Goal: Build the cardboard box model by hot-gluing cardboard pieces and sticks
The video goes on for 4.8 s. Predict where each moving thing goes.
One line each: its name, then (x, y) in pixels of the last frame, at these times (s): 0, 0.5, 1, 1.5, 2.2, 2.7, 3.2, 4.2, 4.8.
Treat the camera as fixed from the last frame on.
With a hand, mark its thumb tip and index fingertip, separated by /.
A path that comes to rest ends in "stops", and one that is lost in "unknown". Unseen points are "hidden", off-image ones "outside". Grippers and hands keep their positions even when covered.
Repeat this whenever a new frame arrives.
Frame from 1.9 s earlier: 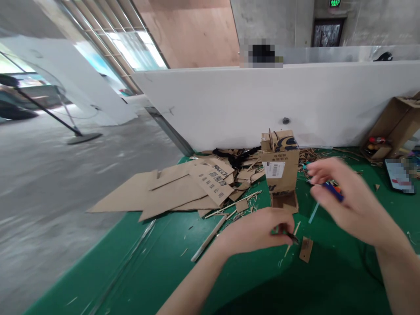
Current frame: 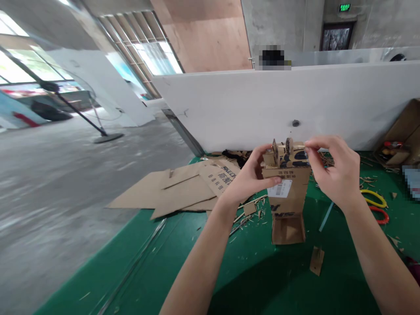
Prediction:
small rectangular cardboard piece: (317, 261) (317, 261) (317, 261) (317, 261) (315, 263) (326, 156) (306, 147) (292, 152) (291, 153)
short wooden stick: (299, 146) (297, 146) (289, 147) (287, 146) (291, 146) (295, 144) (288, 146) (284, 152) (285, 152)
left hand: (281, 179)/(275, 147) (278, 171)/(275, 142) (268, 150)/(269, 147) (266, 150)/(269, 150) (269, 149)/(274, 150) (269, 149)/(273, 149) (266, 149)/(270, 150) (267, 150)/(270, 152) (266, 153)/(272, 154)
right hand: (311, 150)/(302, 151) (307, 148)/(303, 145) (303, 148)/(298, 146) (310, 160)/(309, 152) (331, 257)/(319, 264) (326, 163)/(328, 160) (307, 153)/(307, 150) (298, 155)/(295, 153) (298, 155)/(295, 155)

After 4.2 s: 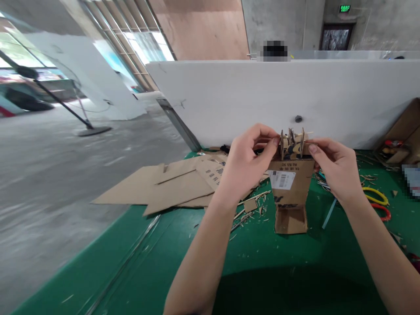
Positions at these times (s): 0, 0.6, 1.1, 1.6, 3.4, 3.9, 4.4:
small rectangular cardboard piece: (303, 144) (302, 144) (302, 144) (312, 141) (301, 144) stops
short wooden stick: (296, 142) (297, 142) (297, 142) (308, 140) (298, 140) stops
left hand: (276, 140)/(279, 143) (275, 143)/(280, 146) (276, 144)/(281, 149) (287, 164)/(282, 129) (276, 168)/(274, 126) (276, 155)/(267, 103) (293, 146)/(307, 119)
right hand: (309, 146)/(304, 146) (309, 146)/(304, 147) (308, 148)/(304, 148) (318, 146)/(314, 145) unknown

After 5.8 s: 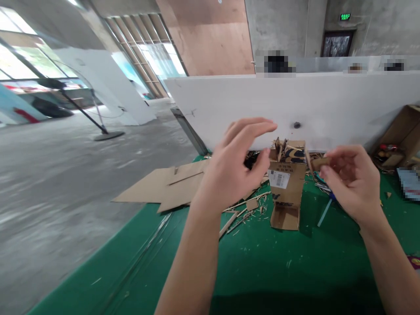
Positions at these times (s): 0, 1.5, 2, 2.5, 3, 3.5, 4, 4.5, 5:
small rectangular cardboard piece: (318, 163) (266, 159) (269, 165) (273, 166) (271, 164) (270, 165) (270, 166) (272, 166) (272, 205)
blue hot glue gun: (333, 194) (346, 182) (356, 170) (343, 174) (341, 173) (340, 173) (340, 174) (342, 173) (337, 203)
left hand: (271, 152)/(283, 131) (261, 170)/(257, 158) (270, 168)/(262, 159) (273, 168)/(269, 161) (269, 168)/(267, 159) (267, 168)/(266, 160) (267, 168)/(266, 160) (269, 168)/(268, 162) (273, 208)/(270, 199)
right hand: (322, 168)/(326, 159) (346, 188)/(347, 180) (332, 183)/(327, 190) (321, 186)/(319, 193) (320, 185)/(320, 194) (319, 187)/(324, 196) (319, 188)/(324, 198) (322, 188)/(325, 197) (322, 216)/(317, 222)

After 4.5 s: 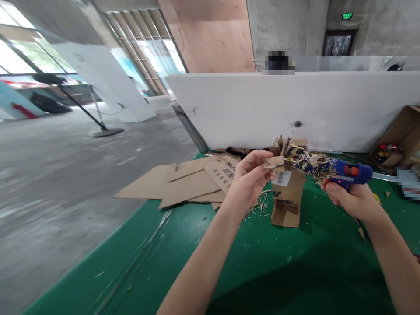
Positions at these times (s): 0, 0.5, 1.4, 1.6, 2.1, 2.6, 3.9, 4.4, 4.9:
small rectangular cardboard piece: (274, 163) (273, 200) (286, 219) stops
blue hot glue gun: (342, 171) (336, 201) (325, 217) stops
left hand: (271, 166)/(270, 160) (274, 205)/(270, 196) (285, 225)/(281, 218) stops
right hand: (322, 185)/(325, 195) (322, 213)/(317, 219) (316, 224)/(318, 233) (315, 223)/(318, 232) (312, 224)/(317, 230) (312, 224)/(317, 230) (312, 226)/(320, 235) stops

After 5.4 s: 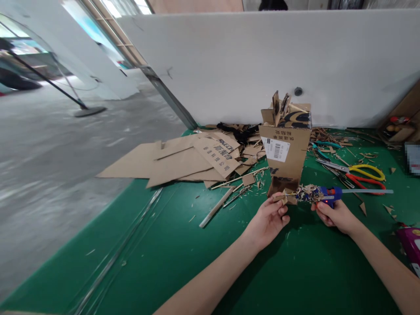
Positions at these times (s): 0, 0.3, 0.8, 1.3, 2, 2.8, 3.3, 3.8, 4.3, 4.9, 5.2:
right hand: (315, 203)/(313, 210) (318, 200)/(316, 208) (319, 199)/(319, 210) (315, 201)/(317, 209) (314, 200)/(318, 207) (313, 202)/(320, 210) stops

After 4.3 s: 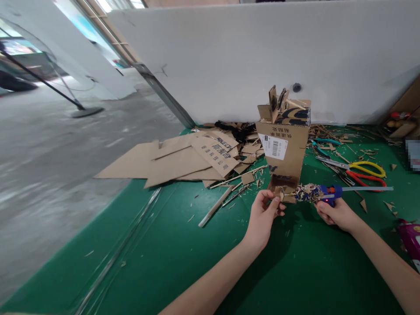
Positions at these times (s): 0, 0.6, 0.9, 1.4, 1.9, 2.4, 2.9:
right hand: (314, 203)/(320, 210) (314, 202)/(321, 211) (313, 201)/(320, 209) (313, 200)/(319, 207) (313, 201)/(319, 209) (313, 200)/(318, 207) (316, 197)/(312, 203)

